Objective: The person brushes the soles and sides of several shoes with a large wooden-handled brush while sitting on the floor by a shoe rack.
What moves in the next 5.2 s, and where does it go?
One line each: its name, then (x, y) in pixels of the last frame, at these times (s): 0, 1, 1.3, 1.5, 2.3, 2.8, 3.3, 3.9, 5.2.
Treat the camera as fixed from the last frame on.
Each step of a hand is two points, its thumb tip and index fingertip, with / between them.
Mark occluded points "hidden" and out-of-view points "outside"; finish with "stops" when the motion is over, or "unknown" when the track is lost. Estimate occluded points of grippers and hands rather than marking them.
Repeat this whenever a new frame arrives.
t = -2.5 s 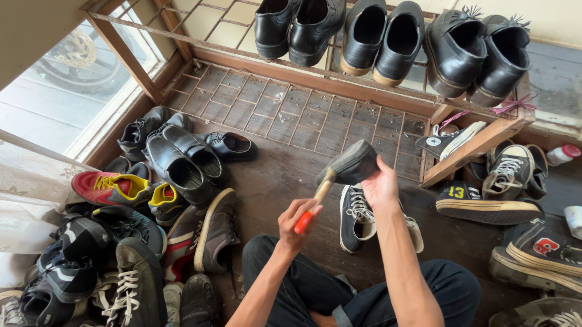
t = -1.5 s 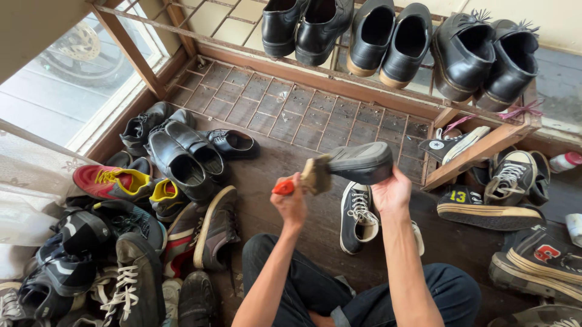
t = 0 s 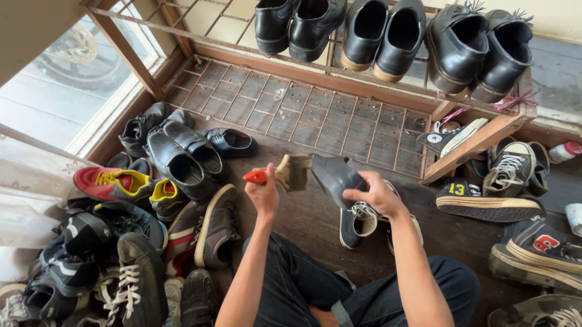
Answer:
wooden brush with red-tipped handle: (280, 174) (263, 177) (270, 208) (267, 191) (191, 118) (212, 67) (223, 77) (241, 63) (166, 213)
black lace-up leather shoe: (337, 179) (321, 168) (301, 155) (292, 162) (223, 69) outside (232, 1) outside (235, 9)
left hand: (269, 164)/(273, 169) (275, 164)/(271, 171) (302, 188)/(282, 189) (278, 184)/(276, 181) (211, 105)/(211, 116) (232, 53)/(210, 45) (231, 36)/(224, 43) (252, 27)/(241, 39) (169, 197)/(178, 202)
right hand: (345, 196)/(344, 188) (324, 240)/(320, 227) (314, 225)/(305, 216) (294, 230)/(293, 214) (263, 107)/(256, 71) (253, 24)/outside (262, 20)/(260, 4) (308, 46)/(333, 8) (236, 183)/(236, 167)

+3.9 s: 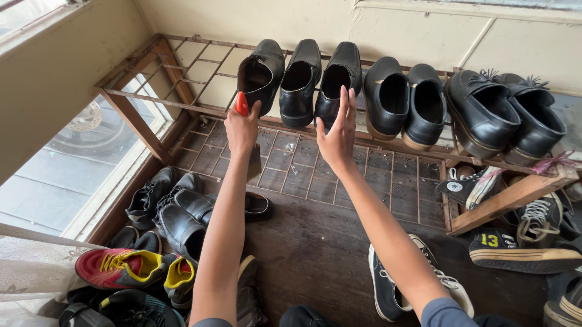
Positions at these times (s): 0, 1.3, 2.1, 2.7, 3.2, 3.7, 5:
wooden brush with red-tipped handle: (248, 136) (177, 317) (204, 285) (217, 291) (275, 275) (324, 249) (309, 233)
black lace-up leather shoe: (260, 76) (246, 98) stops
black lace-up leather shoe: (253, 206) (253, 206) (232, 205) (276, 225) (327, 248) (356, 255) (348, 253)
left hand: (259, 102)/(247, 112) (180, 298)/(189, 298) (212, 270)/(220, 272) (226, 276)/(232, 273) (288, 261)/(284, 260) (324, 245)/(324, 246) (313, 234)/(309, 227)
right hand: (319, 119)/(345, 87) (247, 255)/(246, 237) (267, 229)/(262, 220) (291, 217)/(298, 219) (341, 244)/(346, 249) (363, 253)/(366, 249) (358, 267)/(357, 254)

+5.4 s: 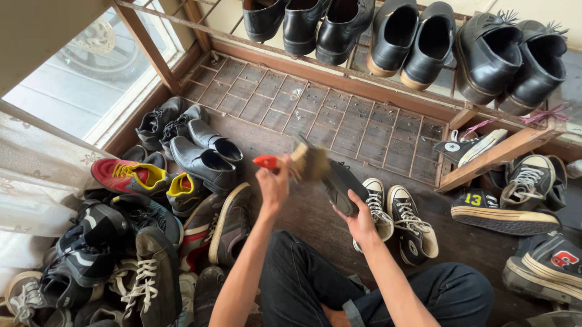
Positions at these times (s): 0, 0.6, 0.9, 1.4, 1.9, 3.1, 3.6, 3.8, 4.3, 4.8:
wooden brush with red-tipped handle: (294, 163) (329, 190) (292, 156) (335, 196) (292, 144) (318, 195) (275, 149) (302, 169) (292, 170) (332, 185)
black lace-up leather shoe: (336, 182) (339, 165) (337, 179) (342, 167) (332, 169) (336, 150) (325, 162) (330, 157) (333, 165) (335, 160)
left hand: (289, 157)/(291, 159) (321, 183)/(324, 183) (289, 152)/(290, 149) (330, 193)/(333, 192) (290, 149)/(287, 141) (313, 199)/(313, 193) (275, 154)/(272, 146) (299, 179)/(299, 175) (287, 166)/(289, 164) (324, 189)/(328, 183)
right hand: (352, 194)/(343, 191) (355, 194)/(354, 186) (358, 193)/(344, 193) (365, 185)/(353, 184) (358, 188)/(342, 186) (367, 176)/(343, 176) (361, 184)/(335, 188) (361, 179)/(338, 183) (363, 185)/(343, 189) (343, 196)/(348, 190)

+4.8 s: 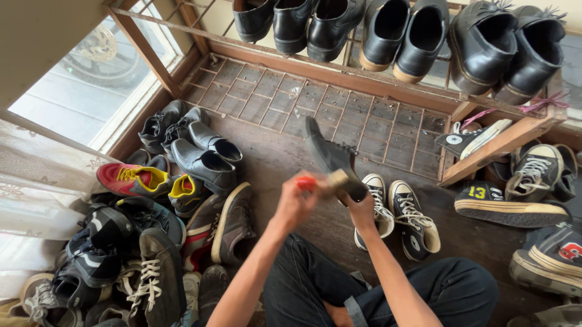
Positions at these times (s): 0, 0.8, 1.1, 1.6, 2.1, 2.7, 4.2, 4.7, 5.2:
wooden brush with red-tipped handle: (327, 183) (331, 179) (304, 156) (340, 189) (296, 147) (288, 150) (292, 173) (320, 195) (276, 154)
black lace-up leather shoe: (333, 159) (341, 156) (340, 163) (339, 156) (334, 163) (335, 171) (328, 171) (328, 164) (323, 166)
left hand: (319, 187)/(323, 182) (326, 191)/(328, 184) (299, 154)/(301, 156) (333, 187)/(337, 184) (301, 152)/(296, 142) (287, 149)/(287, 146) (283, 169)/(286, 167) (313, 202)/(314, 197) (277, 161)/(273, 155)
right hand: (341, 195)/(347, 189) (344, 192)/(357, 183) (345, 195)/(357, 184) (347, 190)/(357, 180) (342, 193)/(353, 186) (347, 192)/(347, 188) (359, 186)/(338, 194) (361, 181)/(338, 183) (358, 186)/(332, 190)

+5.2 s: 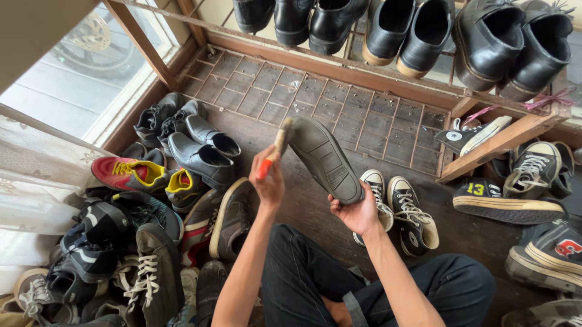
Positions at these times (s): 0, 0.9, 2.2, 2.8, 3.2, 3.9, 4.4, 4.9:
wooden brush with red-tipped handle: (277, 147) (275, 138) (272, 162) (296, 170) (266, 147) (296, 185) (298, 203) (317, 206)
black lace-up leather shoe: (325, 160) (318, 159) (331, 168) (334, 165) (330, 166) (330, 182) (323, 177) (310, 181)
left hand: (278, 154)/(273, 149) (278, 140)/(274, 134) (263, 158)/(266, 156) (287, 163)/(291, 161) (264, 144)/(264, 142) (323, 171)/(310, 163) (321, 177)/(313, 190) (330, 187)/(324, 190)
right hand: (359, 180)/(333, 185) (329, 192)/(343, 173) (350, 183)/(353, 177) (350, 181)/(350, 177) (353, 187)/(354, 182) (326, 192)/(341, 162) (330, 201)/(331, 173) (349, 175)/(330, 183)

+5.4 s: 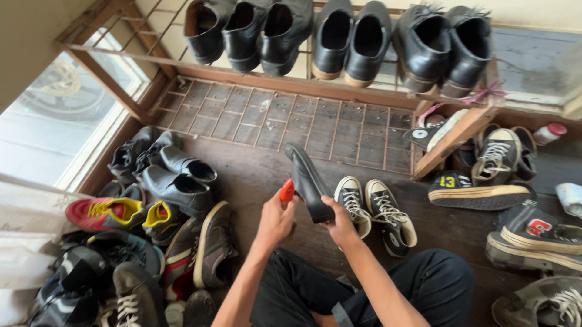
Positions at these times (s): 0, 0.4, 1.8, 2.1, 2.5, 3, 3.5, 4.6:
wooden brush with red-tipped handle: (287, 198) (286, 174) (276, 154) (298, 193) (255, 157) (271, 166) (317, 195) (254, 154)
black lace-up leather shoe: (309, 184) (312, 194) (305, 188) (303, 176) (292, 192) (302, 192) (309, 177) (312, 190)
left hand: (296, 195)/(292, 193) (290, 164)/(287, 157) (278, 157)/(273, 149) (303, 195)/(304, 190) (253, 157)/(248, 149) (278, 164)/(279, 163) (322, 203)/(322, 198) (260, 149)/(253, 150)
right hand: (327, 199)/(320, 199) (328, 205)/(328, 202) (323, 204)/(323, 197) (329, 200)/(325, 194) (317, 206)/(313, 199) (317, 206)/(320, 193) (310, 209)/(331, 177) (331, 203)/(334, 189)

